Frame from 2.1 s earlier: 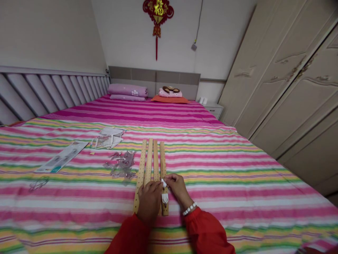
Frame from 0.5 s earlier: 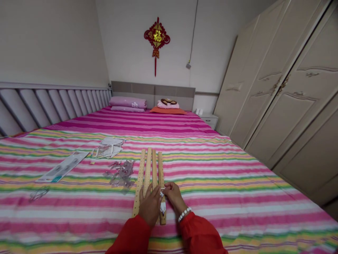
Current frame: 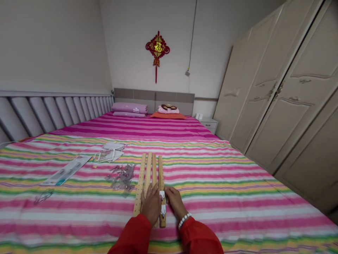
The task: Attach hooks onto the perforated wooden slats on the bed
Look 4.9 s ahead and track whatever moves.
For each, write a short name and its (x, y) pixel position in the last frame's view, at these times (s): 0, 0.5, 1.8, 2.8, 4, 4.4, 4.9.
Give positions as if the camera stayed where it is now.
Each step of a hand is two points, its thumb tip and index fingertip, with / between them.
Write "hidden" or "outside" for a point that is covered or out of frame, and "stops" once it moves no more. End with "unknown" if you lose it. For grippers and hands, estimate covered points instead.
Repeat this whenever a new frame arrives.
right hand: (164, 187)/(164, 193) (165, 192)/(164, 197) (168, 191)/(168, 198) (170, 189)/(170, 191) (165, 187)/(166, 186) stops

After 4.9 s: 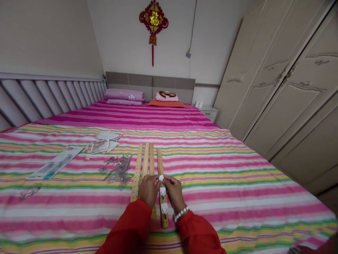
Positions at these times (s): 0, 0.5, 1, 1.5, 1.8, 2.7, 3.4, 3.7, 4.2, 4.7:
perforated wooden slat: (162, 183) (162, 183) (162, 183) (162, 183) (162, 183) (164, 196) (164, 194) (164, 194) (164, 194) (165, 198)
white adhesive hook: (161, 179) (161, 179) (162, 179) (161, 181) (162, 182) (163, 190) (164, 195) stops
white adhesive hook: hidden hidden hidden hidden hidden hidden hidden hidden (118, 150) (157, 182)
left hand: (159, 181)/(159, 178) (160, 181)/(162, 177) (159, 181)/(162, 177) (159, 182)/(163, 178) (158, 184)/(163, 179) (156, 196)/(165, 185) (124, 159)/(125, 157) (126, 158)/(127, 156) (122, 151)/(121, 152) (156, 180)/(156, 181)
right hand: (163, 179)/(163, 176) (164, 179)/(164, 179) (164, 178)/(164, 180) (162, 175)/(165, 181) (162, 174)/(166, 180) (166, 184)/(168, 194) (168, 186)/(170, 196) (169, 185)/(170, 196) (169, 185)/(170, 196) (171, 185)/(170, 189)

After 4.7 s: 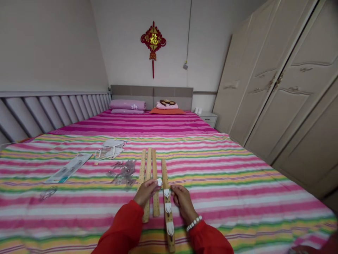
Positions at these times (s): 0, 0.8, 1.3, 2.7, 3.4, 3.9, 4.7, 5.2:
white adhesive hook: (160, 182) (166, 182) (166, 181) (166, 183) (166, 182) (167, 187) stops
left hand: (159, 180)/(159, 182) (164, 184)/(165, 179) (162, 185)/(166, 180) (163, 186)/(166, 184) (161, 191)/(164, 177) (157, 191)/(161, 180) (125, 170)/(126, 169) (120, 162)/(117, 164)
right hand: (172, 184)/(172, 189) (167, 181)/(168, 183) (166, 180)/(168, 182) (166, 181)/(167, 180) (168, 180)/(168, 187) (169, 185)/(167, 189) stops

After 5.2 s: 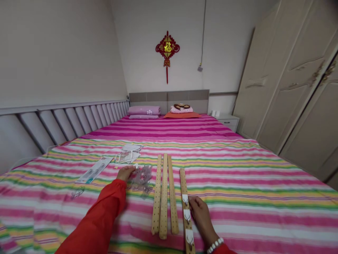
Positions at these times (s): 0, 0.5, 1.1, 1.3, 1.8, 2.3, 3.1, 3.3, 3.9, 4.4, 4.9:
white adhesive hook: (136, 167) (135, 168) (135, 169) (135, 170) (136, 170) (159, 177) (184, 186) stops
left hand: (138, 167)/(135, 169) (136, 167)/(133, 169) (138, 176)/(141, 169) (136, 167)/(135, 168) (136, 169)/(135, 170) (159, 178)/(156, 178) (184, 185)/(181, 184) (182, 184)/(182, 183) (181, 188)/(183, 186) stops
right hand: (189, 196)/(188, 201) (189, 196)/(187, 201) (189, 196)/(188, 202) (189, 196)/(188, 201) (189, 196)/(188, 201) (190, 195)/(188, 201) (189, 189)/(187, 189) (188, 188)/(186, 189) (186, 189)/(186, 187) (186, 189)/(185, 185) (186, 188)/(185, 183)

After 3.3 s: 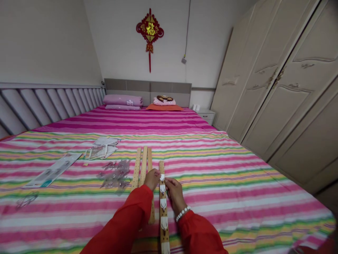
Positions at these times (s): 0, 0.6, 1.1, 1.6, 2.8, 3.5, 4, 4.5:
left hand: (161, 176)/(160, 175) (159, 180)/(161, 177) (159, 180)/(163, 180) (160, 180)/(163, 178) (156, 183)/(162, 180) (148, 181)/(154, 179) (116, 165)/(119, 165) (112, 158)/(113, 155)

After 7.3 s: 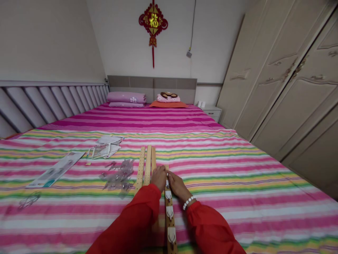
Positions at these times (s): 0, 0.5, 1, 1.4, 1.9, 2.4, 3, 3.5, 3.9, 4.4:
clear adhesive hook: hidden hidden hidden (119, 191) (117, 192) (117, 182) (141, 180) (168, 177) (171, 176) (174, 173)
left hand: (165, 174)/(169, 175) (162, 175)/(167, 173) (129, 182)/(130, 179) (126, 195)/(122, 191) (125, 194)/(121, 192) (113, 186)/(117, 181) (141, 183)/(139, 174) (169, 180)/(166, 171) (173, 178)/(171, 169) (176, 174)/(171, 168)
right hand: (168, 173)/(164, 170) (169, 172)/(167, 168) (172, 174)/(169, 172) (172, 175)/(168, 178) (172, 175)/(169, 181) (172, 175)/(169, 181) (173, 174)/(170, 179) (177, 174)/(173, 175) (177, 176)/(176, 179) (180, 175)/(177, 177)

